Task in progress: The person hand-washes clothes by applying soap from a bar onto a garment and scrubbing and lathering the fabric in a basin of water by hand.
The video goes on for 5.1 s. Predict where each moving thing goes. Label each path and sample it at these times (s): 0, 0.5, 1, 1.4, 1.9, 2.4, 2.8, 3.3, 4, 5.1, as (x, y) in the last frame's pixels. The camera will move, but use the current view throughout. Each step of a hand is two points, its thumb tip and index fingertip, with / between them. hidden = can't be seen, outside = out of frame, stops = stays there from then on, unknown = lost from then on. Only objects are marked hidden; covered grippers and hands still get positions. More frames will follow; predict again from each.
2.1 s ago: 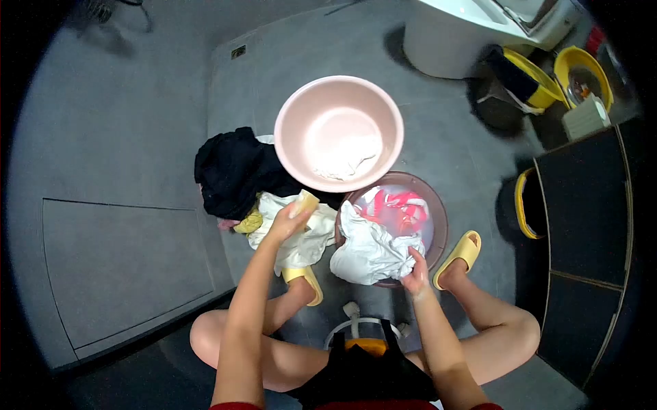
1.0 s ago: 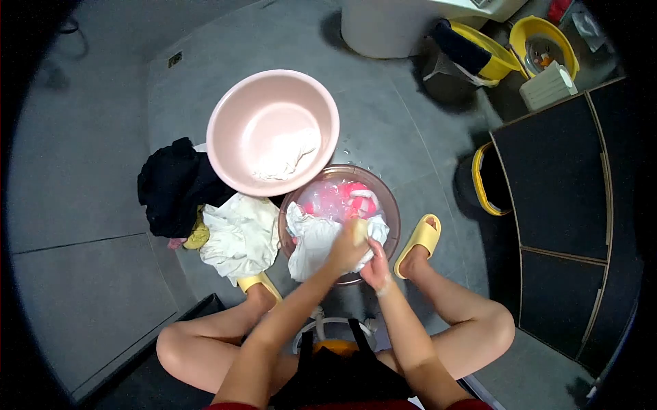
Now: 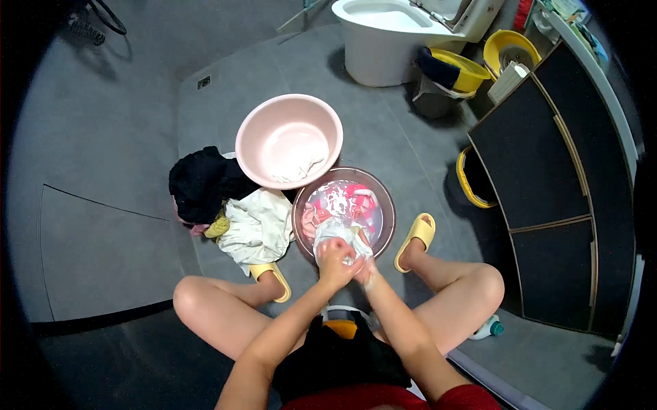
yellow soap bar: (362, 238) (354, 238) (347, 236) (344, 240) (367, 231) (370, 229) (372, 228) (357, 237) (349, 233) (355, 229)
left hand: (361, 259)/(351, 244) (344, 238)/(353, 229) (349, 240)/(344, 234) (341, 228)/(350, 230) (362, 247)/(360, 235) (349, 234)/(349, 229) (364, 252)/(363, 238) (344, 233)/(346, 227) (359, 240)/(356, 240) (365, 250)/(362, 238)
right hand: (361, 231)/(340, 231) (360, 238)/(347, 236) (351, 238)/(342, 239) (344, 243)/(342, 237) (371, 224)/(355, 225) (358, 238)/(343, 235) (371, 226)/(359, 226) (361, 232)/(353, 229) (368, 229)/(349, 232) (365, 226)/(349, 231)

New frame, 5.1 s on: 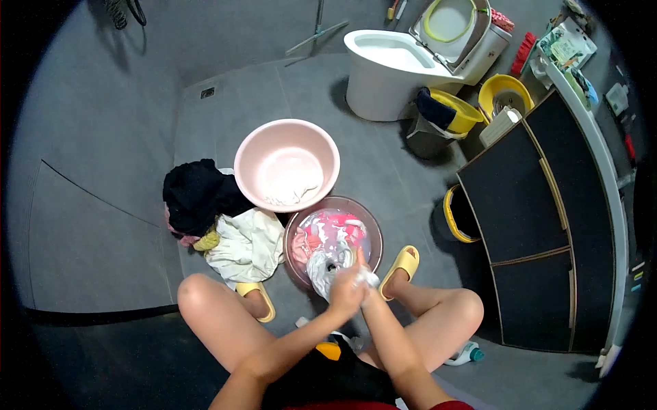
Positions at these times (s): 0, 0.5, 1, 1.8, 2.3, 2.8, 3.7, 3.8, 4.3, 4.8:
yellow soap bar: (354, 255) (340, 277) (343, 269) (348, 256) (346, 265) (306, 255) (260, 252) stops
wet white garment: (333, 269) (332, 262) (330, 279) (322, 265) (324, 271) (321, 274) (351, 262) (348, 268) (344, 270) (321, 249)
left hand: (358, 276)/(356, 264) (329, 251)/(330, 247) (341, 250)/(338, 257) (337, 260)/(335, 252) (314, 239)/(311, 236) (301, 251)/(307, 246) (340, 253)/(341, 241) (359, 268)/(360, 256) (355, 258)/(348, 258) (314, 235)/(319, 224)
right hand: (358, 253)/(343, 258) (349, 259)/(335, 259) (347, 261)/(330, 261) (354, 256)/(338, 253) (360, 253)/(339, 251) (336, 254)/(323, 253) (376, 239)/(366, 238) (367, 242)/(356, 245) (357, 245)/(337, 248) (325, 269)/(333, 249)

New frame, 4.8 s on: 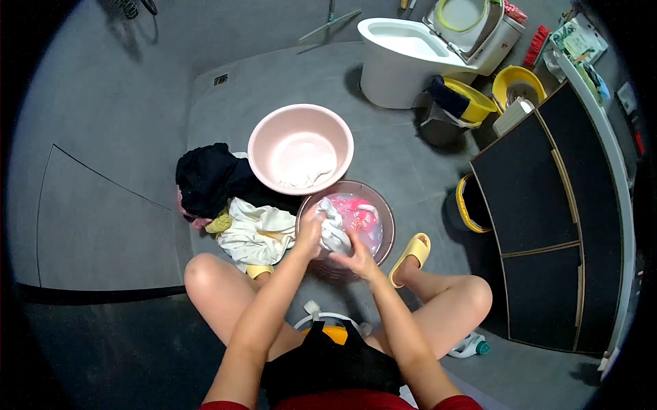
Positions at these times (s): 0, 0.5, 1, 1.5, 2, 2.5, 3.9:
wet white garment: (333, 230) (334, 249) (335, 246) (348, 247) (350, 244) (349, 254) (336, 250)
left hand: (326, 215)/(331, 205) (376, 262)/(367, 262) (357, 239)/(352, 245) (349, 251)/(345, 248) (353, 226)/(347, 220) (360, 243)/(357, 241) (368, 261)/(366, 243)
right hand: (336, 250)/(345, 230) (356, 237)/(345, 236) (355, 243)/(345, 245) (369, 226)/(359, 238) (364, 233)/(356, 231) (355, 245)/(343, 246) (359, 239)/(346, 243)

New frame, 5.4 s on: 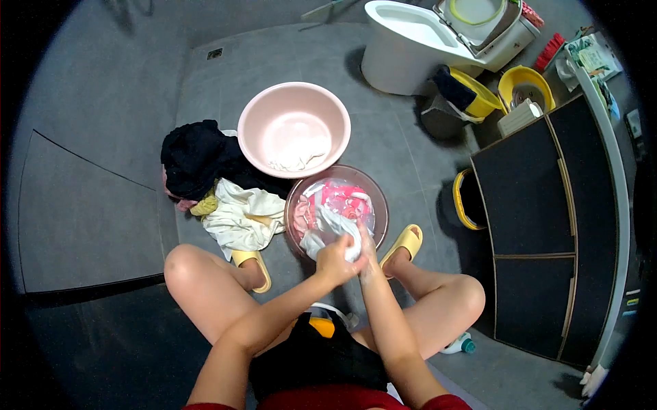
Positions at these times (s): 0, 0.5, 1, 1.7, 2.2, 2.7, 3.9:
wet white garment: (335, 233) (342, 240) (331, 231) (345, 230) (339, 243) (334, 246) (341, 226)
left hand: (361, 253)/(350, 241) (342, 231)/(338, 228) (323, 221)/(327, 206) (351, 243)/(336, 231) (343, 241)/(345, 227) (336, 231)/(332, 233) (312, 205)/(315, 196)
right hand: (360, 220)/(343, 224) (348, 236)/(341, 236) (349, 234)/(336, 232) (361, 228)/(347, 224) (353, 226)/(334, 225) (342, 233)/(332, 234) (377, 216)/(366, 214)

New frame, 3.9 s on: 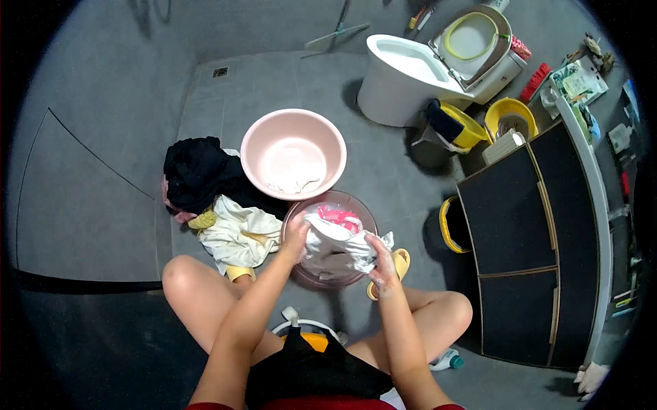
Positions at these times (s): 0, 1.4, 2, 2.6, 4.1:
wet white garment: (339, 244) (343, 253) (337, 267) (334, 250) (320, 241)
left hand: (312, 224)/(315, 216) (334, 245)/(334, 232) (339, 244)/(333, 243) (330, 233)/(325, 224) (314, 212)/(315, 210)
right hand: (372, 235)/(362, 233) (363, 240)/(351, 237) (345, 246)/(330, 246) (351, 242)/(343, 242) (338, 251)/(335, 245)

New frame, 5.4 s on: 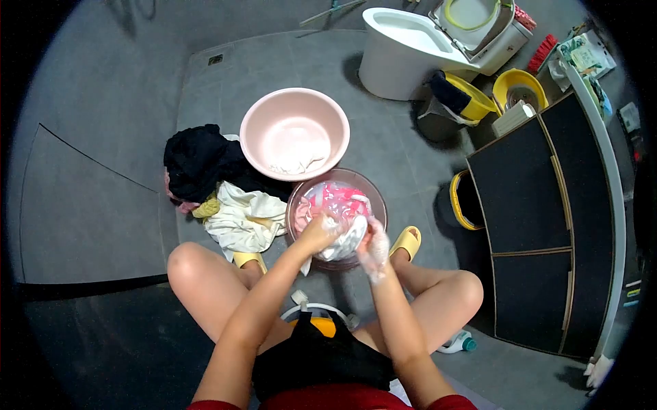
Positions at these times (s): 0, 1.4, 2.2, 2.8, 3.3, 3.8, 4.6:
wet white garment: (344, 239) (349, 248) (339, 215) (352, 233) (345, 227) (347, 246) (334, 239)
left hand: (347, 229)/(340, 222) (356, 236)/(352, 233) (337, 215)/(339, 197) (365, 247)/(355, 237) (334, 219)/(329, 215) (360, 261)/(359, 254) (324, 210)/(323, 213)
right hand: (367, 217)/(356, 211) (347, 231)/(337, 228) (350, 225)/(346, 219) (353, 225)/(344, 222) (346, 230)/(336, 228) (361, 217)/(349, 227) (348, 226)/(349, 226)

